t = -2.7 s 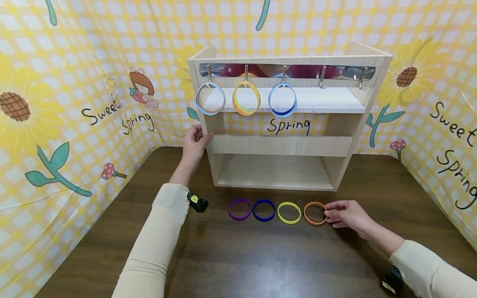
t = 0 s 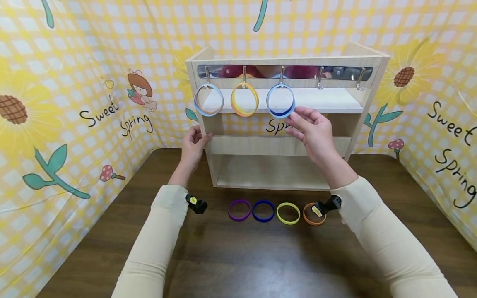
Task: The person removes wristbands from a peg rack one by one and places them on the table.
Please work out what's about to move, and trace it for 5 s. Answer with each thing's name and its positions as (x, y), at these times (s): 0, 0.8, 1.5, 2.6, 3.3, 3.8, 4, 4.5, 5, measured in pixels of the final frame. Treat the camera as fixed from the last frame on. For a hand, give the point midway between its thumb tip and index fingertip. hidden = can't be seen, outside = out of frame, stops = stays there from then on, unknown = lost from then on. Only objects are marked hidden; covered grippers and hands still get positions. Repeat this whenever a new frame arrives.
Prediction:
light blue wristband: (281, 101) (282, 101) (285, 96) (312, 136) (332, 165) (342, 183) (344, 190) (345, 204) (345, 211)
right hand: (283, 112) (282, 111) (287, 103) (316, 136) (336, 163) (346, 182) (347, 188) (349, 201) (346, 206)

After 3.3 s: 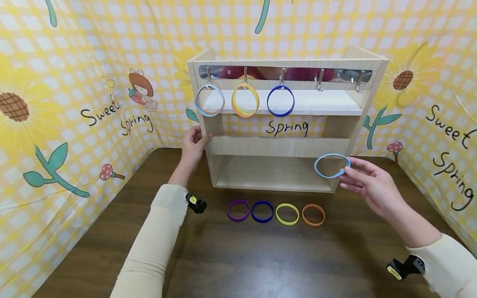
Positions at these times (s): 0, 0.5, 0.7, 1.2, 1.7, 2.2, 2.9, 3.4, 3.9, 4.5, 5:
light blue wristband: (332, 166) (342, 184) (343, 191) (344, 205) (344, 212) (343, 215) stops
right hand: (335, 164) (345, 183) (346, 190) (347, 202) (345, 208) (342, 212) (342, 216) (342, 216) (343, 203) (325, 170) (307, 145)

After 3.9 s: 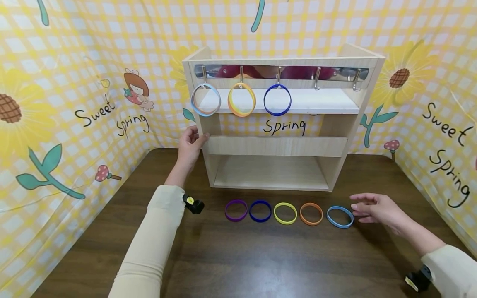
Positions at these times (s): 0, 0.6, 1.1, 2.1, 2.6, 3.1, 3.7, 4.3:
dark blue wristband: (277, 100) (277, 100) (277, 100) (277, 100) (276, 100) (275, 100) (276, 97) (284, 89)
right hand: (341, 201) (322, 169) (304, 145) (285, 110) (279, 108) (275, 109) (279, 103) (287, 95)

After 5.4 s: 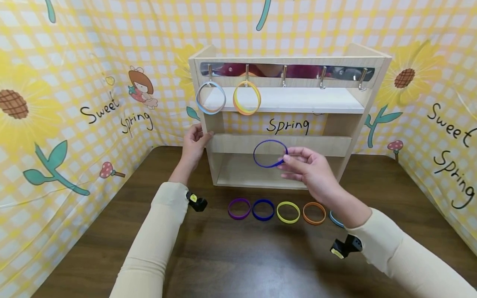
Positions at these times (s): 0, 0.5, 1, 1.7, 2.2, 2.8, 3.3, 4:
dark blue wristband: (271, 154) (256, 193) (247, 217) (237, 231) stops
right hand: (275, 155) (258, 193) (251, 213) (240, 225) (238, 226) (237, 226) (236, 227) (238, 224)

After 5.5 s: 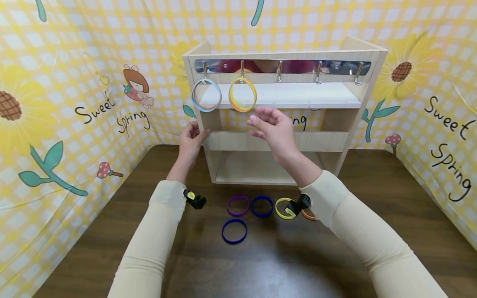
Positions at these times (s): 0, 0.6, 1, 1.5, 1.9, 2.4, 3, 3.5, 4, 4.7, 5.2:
orange wristband: (243, 94) (242, 95) (242, 94) (244, 88) (242, 96) (250, 120) (256, 156) (263, 182) (263, 204) (263, 222) (262, 230)
right hand: (244, 115) (242, 109) (242, 105) (246, 97) (247, 104) (256, 125) (262, 157) (266, 182) (265, 201) (265, 215) (264, 221)

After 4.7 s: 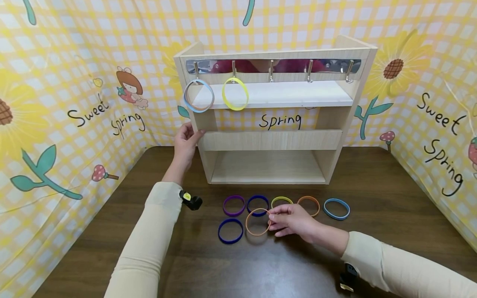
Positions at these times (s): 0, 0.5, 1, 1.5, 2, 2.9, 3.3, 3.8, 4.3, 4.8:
orange wristband: (259, 222) (258, 229) stops
right hand: (261, 214) (259, 221) (258, 222) (257, 222) (257, 223) (256, 201) (248, 172) (242, 139) (240, 115) (237, 105)

